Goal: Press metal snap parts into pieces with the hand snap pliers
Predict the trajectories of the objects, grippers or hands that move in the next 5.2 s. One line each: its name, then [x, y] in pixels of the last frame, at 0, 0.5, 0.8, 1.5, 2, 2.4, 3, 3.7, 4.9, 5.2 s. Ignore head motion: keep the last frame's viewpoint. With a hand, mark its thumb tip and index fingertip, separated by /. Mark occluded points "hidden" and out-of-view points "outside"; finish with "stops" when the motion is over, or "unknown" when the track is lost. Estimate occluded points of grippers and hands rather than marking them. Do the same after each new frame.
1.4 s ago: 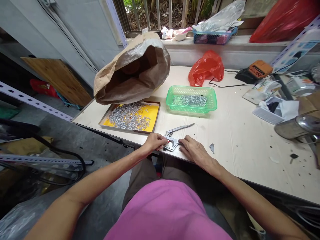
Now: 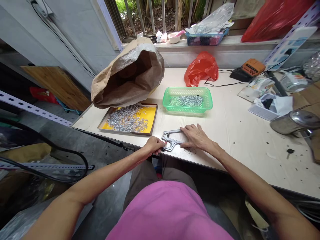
silver hand snap pliers: [173, 141] [179, 144] [180, 143] [179, 146] [173, 143] [173, 144] [172, 144] [173, 143] stops
left hand: [167, 144]/[164, 148] [180, 149]/[178, 136] [180, 147]/[177, 140] [176, 146]/[177, 147] [163, 143]/[162, 145] [163, 145]/[161, 147] [150, 97]/[152, 99] [155, 124]/[156, 126] [167, 144]/[163, 149] [167, 144]/[163, 149]
right hand: [181, 146]/[180, 131] [183, 147]/[180, 135] [183, 144]/[182, 140] [184, 131]/[183, 133] [185, 128]/[185, 130] [184, 128]/[184, 131] [183, 128]/[183, 131] [184, 128]/[185, 131] [182, 149]/[182, 128] [183, 149]/[182, 128]

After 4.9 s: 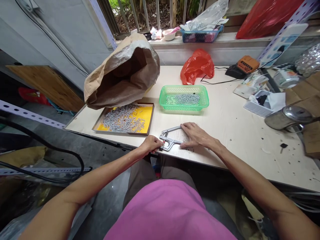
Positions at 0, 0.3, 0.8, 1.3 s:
silver hand snap pliers: [171, 141] [171, 141] [171, 140] [181, 139]
left hand: [165, 143]/[160, 148] [165, 144]/[160, 148] [165, 143]/[163, 144] [180, 144]/[179, 137]
right hand: [180, 148]/[179, 127] [181, 147]/[179, 127] [181, 145]/[181, 134] [183, 145]/[185, 138]

